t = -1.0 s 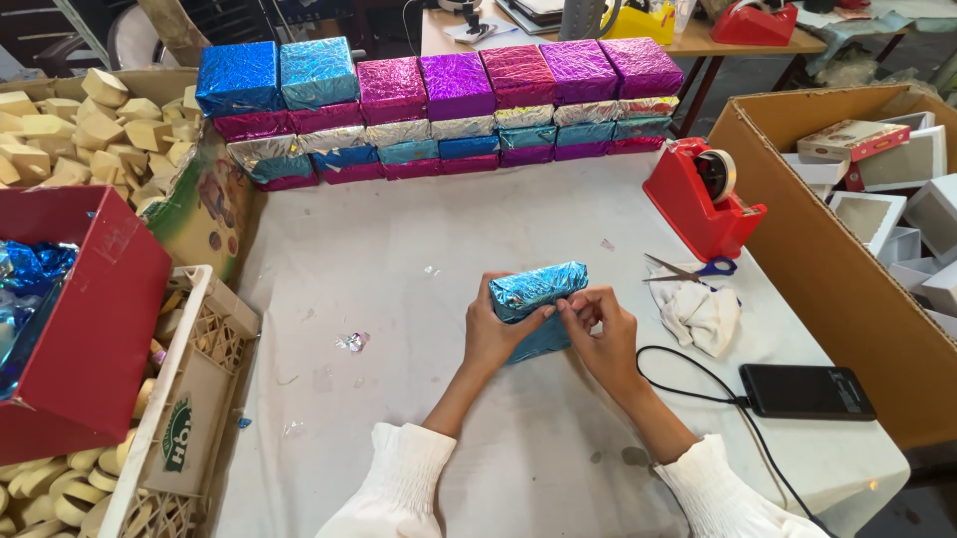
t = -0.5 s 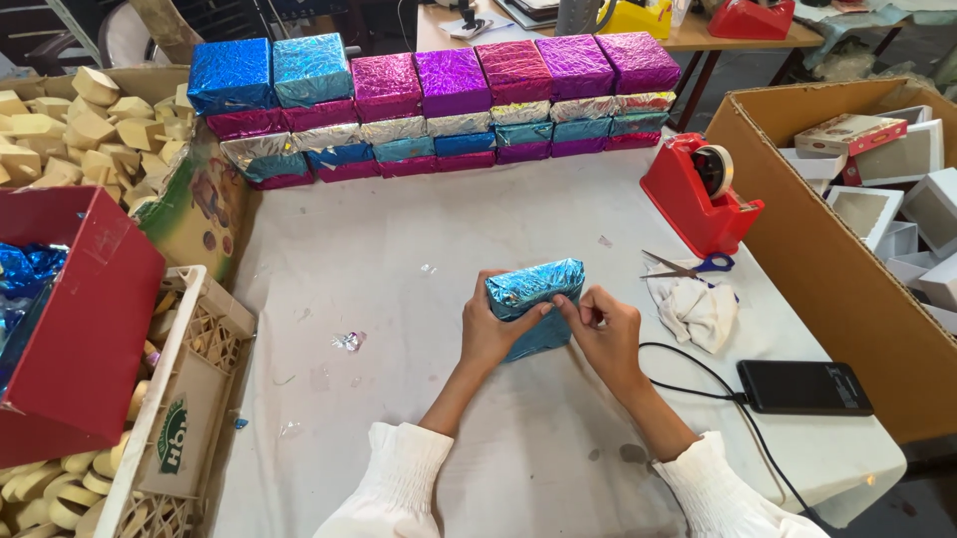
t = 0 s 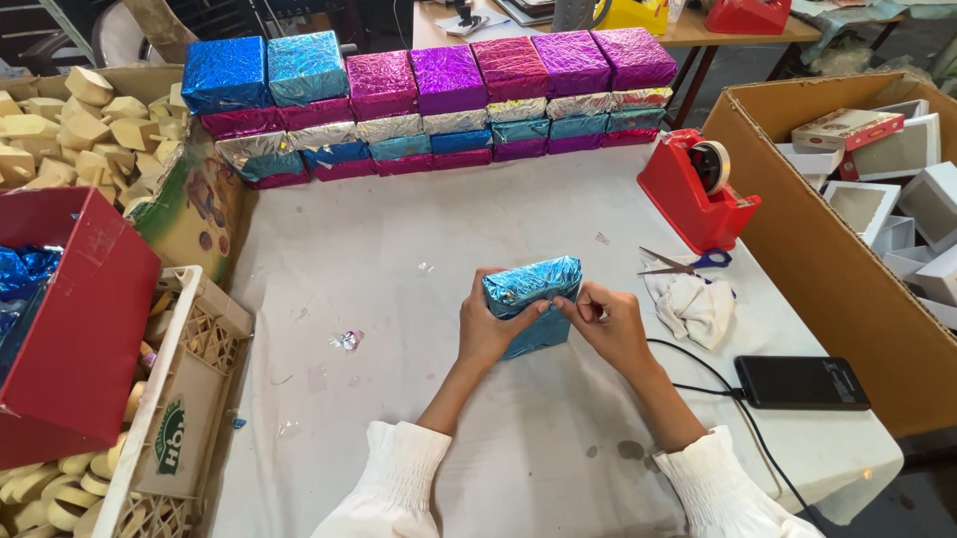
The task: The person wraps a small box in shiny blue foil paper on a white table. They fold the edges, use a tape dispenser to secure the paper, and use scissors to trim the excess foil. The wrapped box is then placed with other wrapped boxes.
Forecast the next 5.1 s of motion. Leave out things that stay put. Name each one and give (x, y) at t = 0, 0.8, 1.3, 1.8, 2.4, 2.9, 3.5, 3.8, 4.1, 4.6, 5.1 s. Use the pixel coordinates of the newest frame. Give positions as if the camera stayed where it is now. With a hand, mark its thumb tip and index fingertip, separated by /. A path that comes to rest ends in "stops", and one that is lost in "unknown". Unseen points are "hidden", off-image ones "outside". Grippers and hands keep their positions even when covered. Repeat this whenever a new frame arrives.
light blue foil-wrapped box: (534, 303) (535, 305) (539, 306) (521, 307) (544, 259) (525, 261) (520, 265) (523, 266) (522, 265) (525, 262) (529, 260)
left hand: (546, 304)/(508, 276) (547, 305)/(511, 276) (551, 309)/(511, 280) (536, 331)/(550, 313) (498, 291)/(494, 256) (519, 296)/(511, 275) (505, 290)/(501, 278) (535, 320)/(521, 276) (524, 321)/(550, 295) (511, 297)/(458, 255) (522, 307)/(489, 263)
right hand: (558, 301)/(593, 314) (560, 298)/(595, 317) (595, 280)/(593, 300) (605, 264)/(575, 289) (592, 273)/(595, 277) (581, 282)/(587, 265) (569, 287)/(565, 293) (568, 284)/(573, 298) (569, 285)/(563, 295) (570, 287)/(566, 292) (572, 284)/(575, 295)

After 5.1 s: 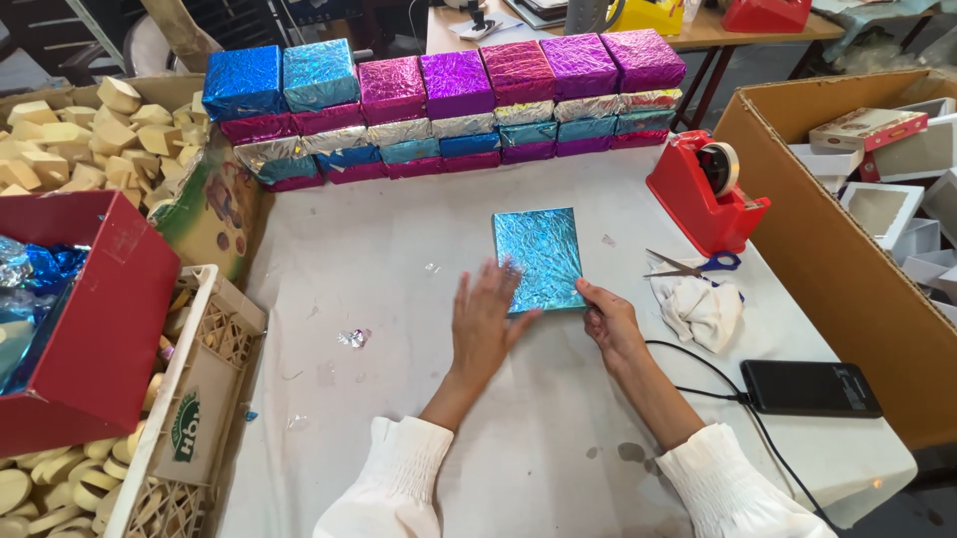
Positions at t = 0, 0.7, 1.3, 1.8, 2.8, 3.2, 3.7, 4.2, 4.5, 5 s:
light blue foil-wrapped box: (538, 260) (529, 264) (523, 260) (485, 155) (432, 59) (416, 43) (393, 54) stops
left hand: (531, 305)/(499, 263) (523, 320)/(550, 294) (520, 314)/(543, 285) (483, 201)/(499, 170) (427, 90)/(439, 63) (411, 75)/(421, 48) (385, 80)/(396, 55) (377, 86)/(394, 59) (383, 94)/(393, 61) (395, 95)/(370, 65)
right hand: (582, 284)/(584, 295) (573, 287)/(575, 300) (595, 278)/(565, 294) (553, 295)/(536, 299) (520, 315)/(518, 309) stops

